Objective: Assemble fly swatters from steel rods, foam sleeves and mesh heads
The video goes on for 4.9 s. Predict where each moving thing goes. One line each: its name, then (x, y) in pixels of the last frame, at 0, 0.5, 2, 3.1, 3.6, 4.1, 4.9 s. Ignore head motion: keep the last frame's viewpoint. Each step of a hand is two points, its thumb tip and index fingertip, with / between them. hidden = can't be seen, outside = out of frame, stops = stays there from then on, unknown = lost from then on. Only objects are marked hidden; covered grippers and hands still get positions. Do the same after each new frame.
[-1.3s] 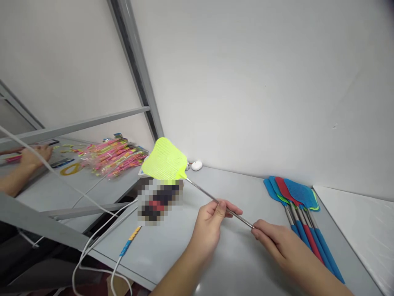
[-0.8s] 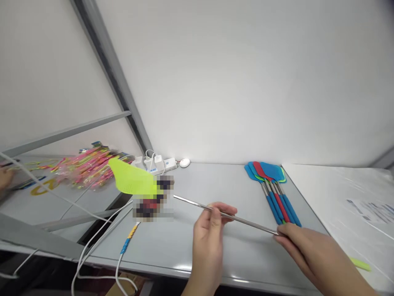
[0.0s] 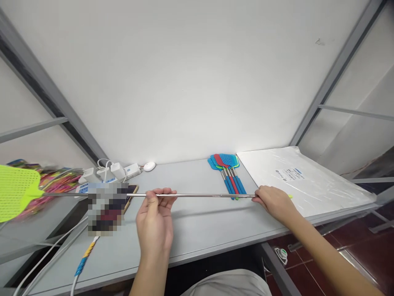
neon yellow mesh swatter head: (15, 192) (76, 235) (143, 242) (140, 254) (67, 268) (121, 270) (98, 268)
telescopic steel rod: (166, 195) (216, 204) (293, 229) (283, 223) (223, 221) (226, 227) (199, 227)
neon yellow foam sleeve: (281, 196) (325, 190) hidden hidden (325, 214) (295, 211) (253, 212)
left hand: (151, 191)/(163, 192) (186, 207)/(191, 207) (187, 229)/(198, 225) (161, 238)/(176, 228) (105, 240)/(120, 230) (149, 247)/(165, 236) (132, 244)/(149, 233)
right hand: (254, 198)/(258, 200) (243, 222)/(239, 218) (246, 220)/(235, 226) (221, 227)/(216, 230) (242, 206)/(237, 210) (221, 222)/(216, 228) (239, 209)/(232, 214)

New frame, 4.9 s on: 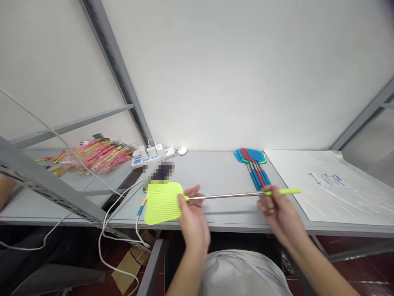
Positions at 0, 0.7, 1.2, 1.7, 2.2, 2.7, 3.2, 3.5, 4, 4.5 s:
neon yellow mesh swatter head: (164, 203) (175, 177) (208, 143) (251, 138) (252, 145) (252, 145) (218, 151) (188, 162) (187, 158) (186, 155)
telescopic steel rod: (233, 196) (208, 187) (223, 168) (255, 158) (257, 163) (257, 163) (236, 161) (225, 161) (207, 160) (204, 159)
neon yellow foam sleeve: (284, 192) (236, 194) (232, 187) (259, 171) (261, 176) (260, 177) (246, 170) (238, 166) (226, 160) (223, 158)
bunch of blue, red and green fly swatters: (254, 168) (254, 168) (254, 168) (254, 168) (254, 168) (253, 167) (229, 168) (207, 171) (206, 162) (202, 161)
left hand: (182, 196)/(192, 193) (190, 178)/(199, 179) (218, 151)/(226, 157) (246, 158)/(248, 161) (243, 164)/(245, 165) (242, 164)/(245, 164) (238, 159)/(241, 156) (211, 164)/(212, 160) (208, 165)/(204, 154) (203, 163)/(201, 154)
right hand: (270, 188)/(261, 191) (224, 188)/(218, 187) (232, 183)/(233, 190) (259, 168)/(259, 173) (261, 170)/(260, 174) (254, 163)/(264, 163) (233, 173)/(229, 168) (214, 174)/(208, 170) (210, 164)/(205, 158) (207, 163)/(205, 161)

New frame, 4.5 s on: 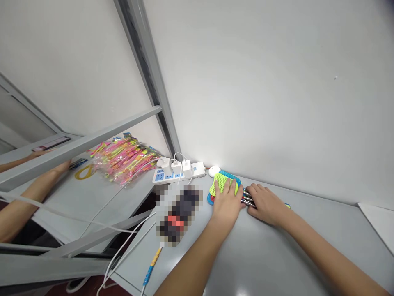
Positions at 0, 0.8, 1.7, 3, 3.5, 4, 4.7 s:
neon yellow mesh swatter head: (222, 183) (227, 187) (227, 187) (249, 215) (253, 263) outside (262, 293)
telescopic steel rod: (247, 194) (255, 195) (255, 195) (300, 226) (303, 251) (299, 259) (295, 256)
neon yellow foam sleeve: (280, 203) (278, 203) (278, 203) (335, 234) (329, 241) (317, 243) (315, 244)
left hand: (246, 203)/(243, 186) (280, 235)/(285, 235) (269, 216)/(273, 217) (284, 225)/(288, 226) (300, 263)/(294, 260) (302, 276)/(290, 267) (301, 269)/(280, 264)
right hand: (252, 204)/(249, 199) (278, 266)/(264, 242) (280, 264)/(265, 246) (327, 263)/(311, 236) (343, 229)/(336, 224) (335, 227)/(327, 233) (319, 238)/(327, 250)

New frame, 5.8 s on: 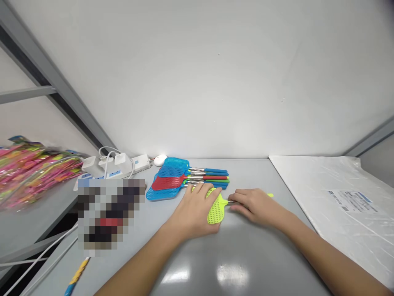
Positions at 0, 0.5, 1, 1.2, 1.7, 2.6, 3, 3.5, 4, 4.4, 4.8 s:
neon yellow mesh swatter head: (211, 206) (210, 213) (202, 230) (201, 221) (210, 218) (147, 226) (146, 223) stops
telescopic steel rod: (241, 200) (245, 199) (252, 197) (266, 186) (251, 197) (241, 209) (243, 210) (217, 201) (215, 203) (214, 210) (210, 207)
neon yellow foam sleeve: (263, 196) (267, 193) (280, 183) (295, 178) (274, 196) (263, 206) (265, 207) (239, 202) (235, 204) (233, 216) (231, 207)
left hand: (218, 222)/(223, 192) (219, 224)/(222, 203) (209, 210)/(232, 238) (214, 220)/(230, 220) (222, 237)/(225, 216) (162, 240)/(172, 217) (230, 212)/(220, 214) (206, 205)/(204, 209) (211, 205)/(207, 206) (213, 212)/(216, 218) (212, 210)/(212, 214)
right hand: (232, 204)/(231, 205) (235, 204)/(234, 210) (243, 203)/(241, 211) (251, 190)/(252, 198) (236, 201)/(234, 201) (229, 214)/(225, 213) (228, 212)/(230, 213) (230, 207)/(236, 207) (232, 204)/(241, 213) (229, 212)/(238, 227) (229, 211)/(239, 216)

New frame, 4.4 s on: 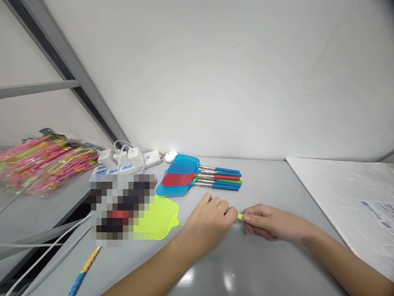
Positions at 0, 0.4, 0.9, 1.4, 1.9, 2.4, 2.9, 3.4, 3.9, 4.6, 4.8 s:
telescopic steel rod: (227, 211) (222, 208) (227, 210) (230, 216) (222, 205) (234, 214) (214, 230) (214, 203) (217, 209) (223, 211) (221, 208)
neon yellow foam sleeve: (249, 220) (245, 210) (250, 214) (253, 225) (246, 210) (264, 228) (242, 232) (248, 218) (226, 220) stops
left hand: (225, 214)/(228, 220) (225, 211)/(224, 215) (229, 215)/(229, 217) (226, 218)/(231, 222) (223, 210)/(223, 215) (237, 221)/(235, 225) (231, 245)/(217, 244) (206, 207)/(201, 217) (215, 211)/(219, 211) (221, 216)/(222, 215) (217, 214)/(220, 212)
right hand: (244, 214)/(253, 233) (243, 214)/(254, 221) (245, 216)/(252, 224) (244, 220)/(256, 234) (239, 211)/(249, 218) (250, 219)/(271, 237) (242, 240)/(252, 245) (244, 223)/(249, 221) (220, 225)/(217, 211) (241, 212)/(241, 217) (239, 206)/(239, 212)

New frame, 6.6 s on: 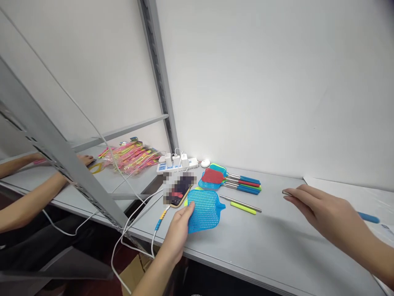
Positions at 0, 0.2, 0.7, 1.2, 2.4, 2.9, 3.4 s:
blue mesh swatter head: (204, 210) (217, 220) (206, 203) (198, 200) (200, 200) (200, 197) (196, 198)
steel rod with blue sleeve: (332, 207) (281, 228) (236, 205) (228, 204) (233, 214) (238, 212) (244, 203)
left hand: (198, 203)/(204, 207) (208, 210)/(212, 213) (185, 208)/(188, 205) (202, 215)/(205, 208) (204, 214)/(207, 207) (206, 214)/(208, 203) (232, 200)/(228, 205)
right hand: (287, 204)/(282, 197) (246, 234)/(238, 210) (226, 207)/(210, 198) (211, 210)/(204, 199) (219, 208)/(216, 208) (223, 209)/(219, 207) (247, 207)/(253, 213)

